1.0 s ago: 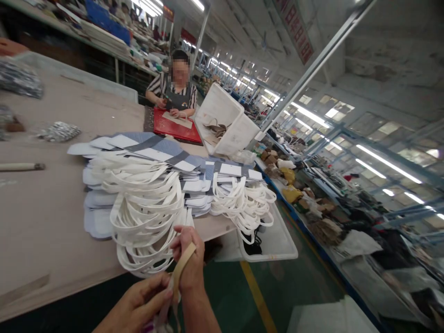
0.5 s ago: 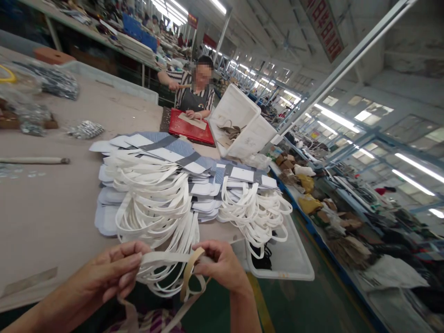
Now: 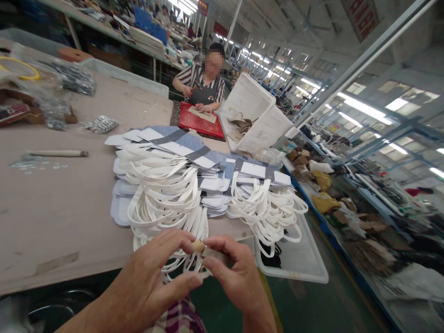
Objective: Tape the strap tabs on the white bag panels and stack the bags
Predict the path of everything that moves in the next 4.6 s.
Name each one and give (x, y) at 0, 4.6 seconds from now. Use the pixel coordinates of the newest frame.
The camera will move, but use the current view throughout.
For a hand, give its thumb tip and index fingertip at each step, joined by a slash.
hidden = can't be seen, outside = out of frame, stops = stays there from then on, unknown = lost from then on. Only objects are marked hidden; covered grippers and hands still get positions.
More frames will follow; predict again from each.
beige tape strip: (198, 247) (193, 261)
left hand: (198, 266)/(194, 256) (176, 276)/(180, 280)
right hand: (202, 262)/(199, 248) (201, 249)/(199, 256)

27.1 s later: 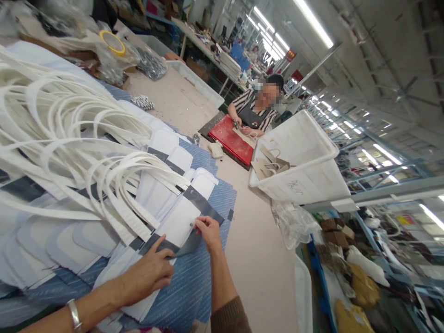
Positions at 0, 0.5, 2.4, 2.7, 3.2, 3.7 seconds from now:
blue and white bag panel with handle: (184, 240) (184, 242) (260, 284) (258, 276) stops
left hand: (168, 279)/(166, 285) (167, 276)/(164, 284) (168, 301)/(172, 293) (179, 293)/(161, 304) (171, 290)/(167, 285) (163, 259)/(158, 267)
right hand: (195, 219)/(194, 221) (191, 225)/(189, 226) (300, 295)/(294, 303) (242, 284)/(237, 275) (176, 286)/(169, 290) (205, 225)/(201, 229)

